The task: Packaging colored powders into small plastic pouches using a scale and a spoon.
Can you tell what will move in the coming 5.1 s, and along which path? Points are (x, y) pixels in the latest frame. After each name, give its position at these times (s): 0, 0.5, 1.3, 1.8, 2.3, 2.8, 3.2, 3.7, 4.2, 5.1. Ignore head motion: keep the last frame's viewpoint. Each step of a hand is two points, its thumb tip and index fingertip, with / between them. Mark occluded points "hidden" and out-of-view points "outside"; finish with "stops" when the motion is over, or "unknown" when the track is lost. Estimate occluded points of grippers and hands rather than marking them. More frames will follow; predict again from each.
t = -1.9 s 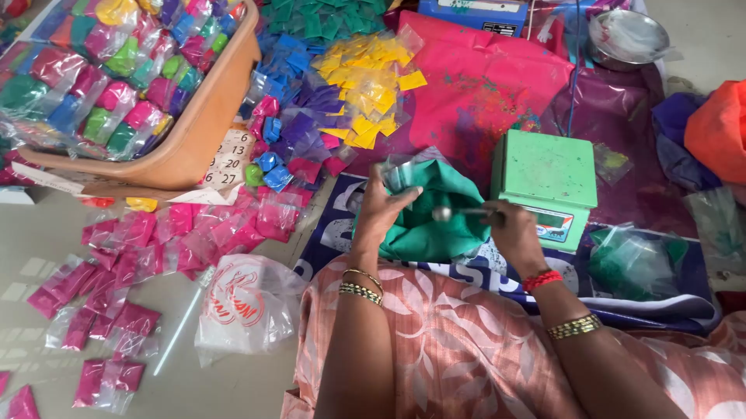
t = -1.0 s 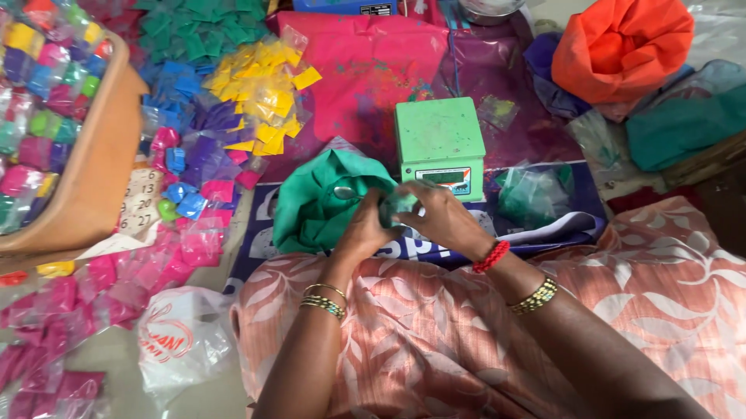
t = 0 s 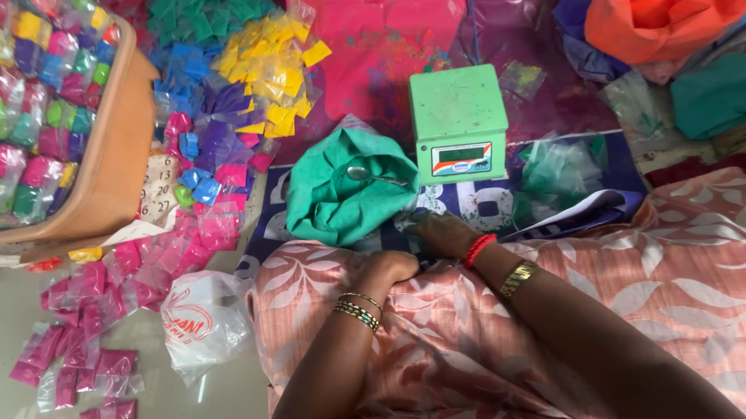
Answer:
small clear plastic pouch: (409, 220) (405, 228) (424, 206) (426, 209) (424, 213) (433, 213) (434, 214) (436, 212) (427, 215) (433, 215)
left hand: (411, 263)/(407, 262) (415, 264)/(413, 267) (406, 208)/(410, 205) (415, 209)/(416, 207) (418, 203)/(418, 211) (426, 223)/(424, 197) (426, 226)/(423, 215) (430, 236)/(432, 206) (409, 214)/(411, 206) (441, 245)/(434, 177)
right hand: (420, 245)/(407, 227) (417, 251)/(399, 237) (428, 223)/(424, 209) (440, 217)/(437, 207) (428, 212)/(434, 207) (437, 206)/(447, 206) (439, 207)/(447, 207) (442, 201)/(449, 205) (437, 201)/(434, 189) (447, 226)/(438, 225)

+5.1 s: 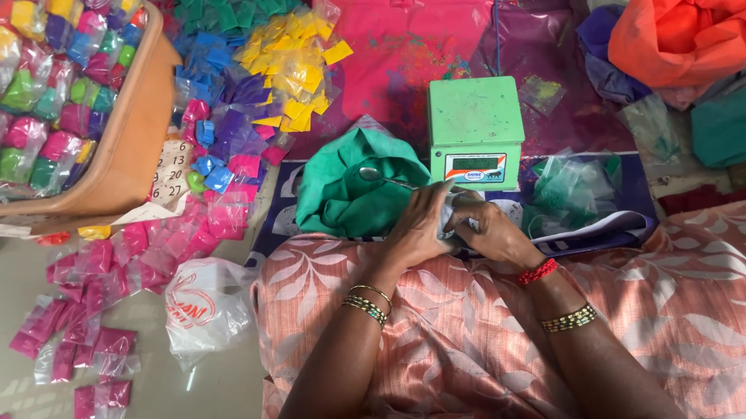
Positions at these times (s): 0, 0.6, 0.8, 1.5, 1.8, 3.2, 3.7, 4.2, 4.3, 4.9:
green cloth bag of powder: (359, 183) (359, 183) (359, 183) (365, 188) (367, 180) (368, 180) (372, 180) (373, 181) (374, 181) (354, 191)
metal spoon: (386, 179) (386, 179) hidden hidden hidden (392, 187) (386, 187) (390, 197) (386, 198) (391, 170)
small clear plastic pouch: (448, 215) (435, 210) (389, 184) (322, 182) (320, 174) (323, 175) (326, 175) (331, 179) (333, 179) (346, 182)
left hand: (453, 245)/(451, 178) (439, 219)/(430, 186) (406, 196)/(389, 177) (342, 192)/(314, 174) (340, 181)/(306, 151) (340, 182)/(308, 152) (342, 183)/(311, 150) (349, 189)/(318, 151) (348, 190)/(319, 152) (363, 199)/(333, 165)
right hand: (460, 227)/(451, 226) (441, 223)/(434, 210) (439, 195)/(433, 182) (397, 180)/(394, 175) (395, 181)/(384, 170) (402, 190)/(390, 182) (395, 182)/(381, 178) (398, 195)/(386, 191) (395, 193)/(383, 191) (413, 171)/(405, 167)

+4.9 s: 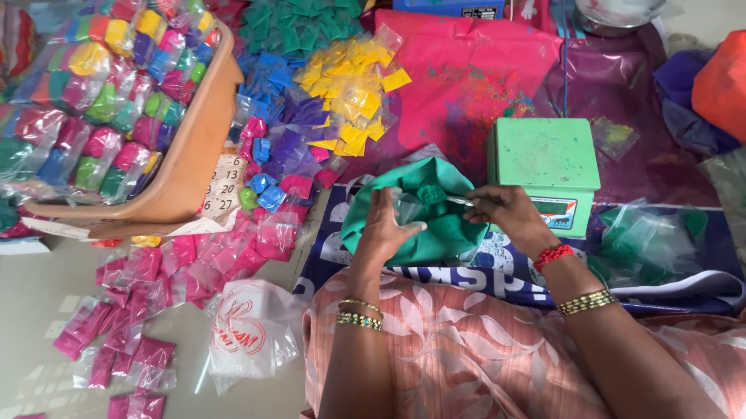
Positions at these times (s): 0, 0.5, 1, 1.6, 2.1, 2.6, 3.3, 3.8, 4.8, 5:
metal spoon: (452, 199) (455, 198) (446, 205) (449, 209) (438, 224) (450, 199) (439, 175) (454, 210) hidden hidden
small clear plastic pouch: (408, 207) (416, 206) (419, 212) (401, 200) (398, 198) (403, 199) (408, 195) (415, 200) (671, 168) (669, 174)
left hand: (424, 226)/(397, 188) (430, 231)/(403, 188) (430, 235)/(410, 191) (418, 214)/(389, 185) (414, 210)/(384, 182) (414, 216)/(390, 186) (432, 214)/(402, 178) (432, 220)/(409, 183) (372, 208)/(326, 197) (373, 219)/(335, 209)
right hand: (477, 203)/(468, 198) (483, 195)/(472, 193) (473, 199)/(462, 198) (477, 208)/(464, 199) (454, 223)/(442, 217) (480, 199)/(469, 196) (478, 190)/(459, 179) (471, 205)/(465, 189) (677, 170)/(675, 170) (623, 178)/(621, 181)

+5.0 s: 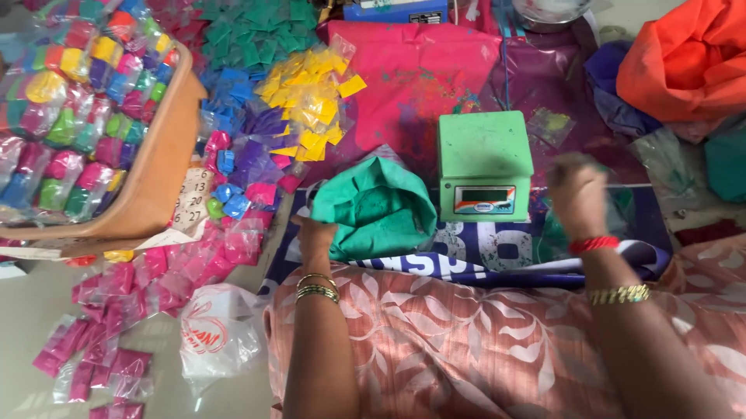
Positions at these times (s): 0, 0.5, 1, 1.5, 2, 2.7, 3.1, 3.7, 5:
green cloth bag of powder: (373, 208) (383, 198) (371, 203) (366, 203) (358, 196) (347, 191) (322, 220) (332, 220) (326, 218)
metal spoon: hidden hidden (424, 215) (457, 245) hidden hidden hidden hidden hidden
left hand: (334, 225)/(296, 218) (344, 201)/(318, 184) (338, 203)/(318, 189) (333, 201)/(314, 182) (330, 204)/(313, 188) (317, 203)/(301, 189) (330, 182)/(310, 186) (326, 192)/(329, 194) (319, 183)/(327, 179)
right hand: (553, 167)/(553, 170) (434, 214)/(436, 216) (451, 220)/(450, 217) (426, 189)/(428, 164) (390, 159)/(389, 146) (380, 148)/(374, 135) (359, 180)/(347, 160) (374, 140)/(381, 131) (367, 107)/(360, 102)

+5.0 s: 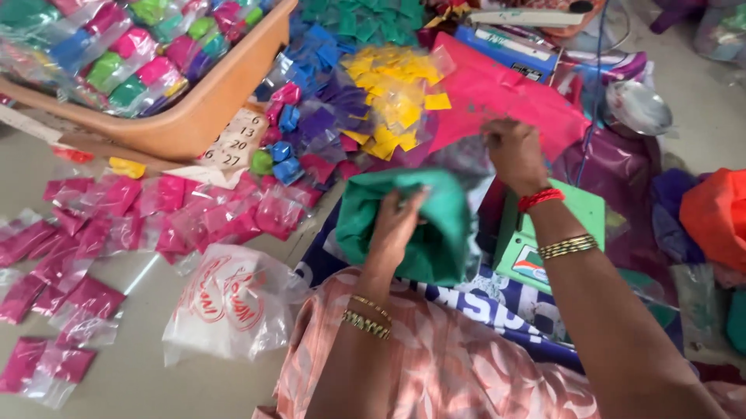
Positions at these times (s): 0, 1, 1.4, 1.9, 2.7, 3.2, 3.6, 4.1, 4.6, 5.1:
green cloth bag of powder: (414, 221) (457, 215) (454, 205) (457, 203) (458, 209) (449, 214) (444, 214) (460, 206) (471, 214) (454, 222)
left hand: (424, 185)/(420, 183) (397, 204)/(378, 189) (400, 159)/(395, 146) (406, 162)/(401, 146) (405, 170)/(400, 155) (387, 181)/(369, 165) (394, 215)/(389, 206) (401, 190)/(395, 186) (453, 208)/(436, 189) (384, 210)/(386, 205)
right hand: (489, 135)/(483, 128) (522, 186)/(517, 172) (531, 198)/(526, 187) (531, 207)/(532, 203) (527, 214)/(526, 210) (534, 211)/(530, 204) (536, 210)/(531, 206) (545, 211)/(540, 205) (455, 240)/(472, 202) (483, 205)/(491, 212)

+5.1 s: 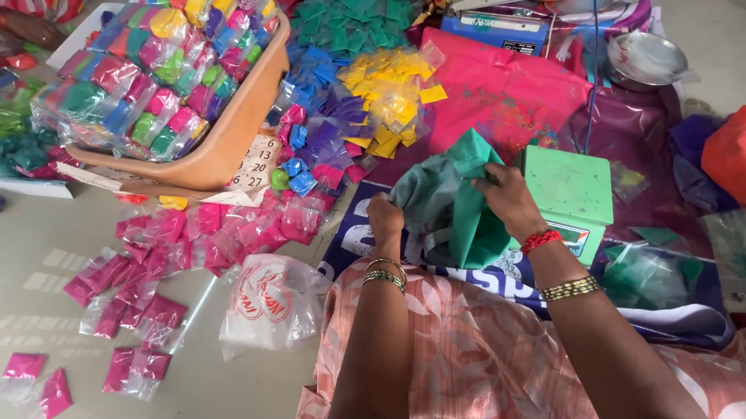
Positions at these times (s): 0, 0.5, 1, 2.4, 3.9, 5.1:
green cloth bag of powder: (455, 204) (455, 204) (460, 203) (456, 204) (437, 200) (427, 172)
left hand: (390, 202)/(392, 198) (380, 197)/(379, 189) (384, 190)/(373, 181) (390, 178)/(390, 172) (382, 150)/(377, 130) (370, 164)/(360, 131)
right hand: (473, 183)/(483, 189) (497, 180)/(506, 184) (507, 178)/(502, 177) (512, 181)/(511, 186) (487, 180)/(498, 164) (479, 174)/(489, 156)

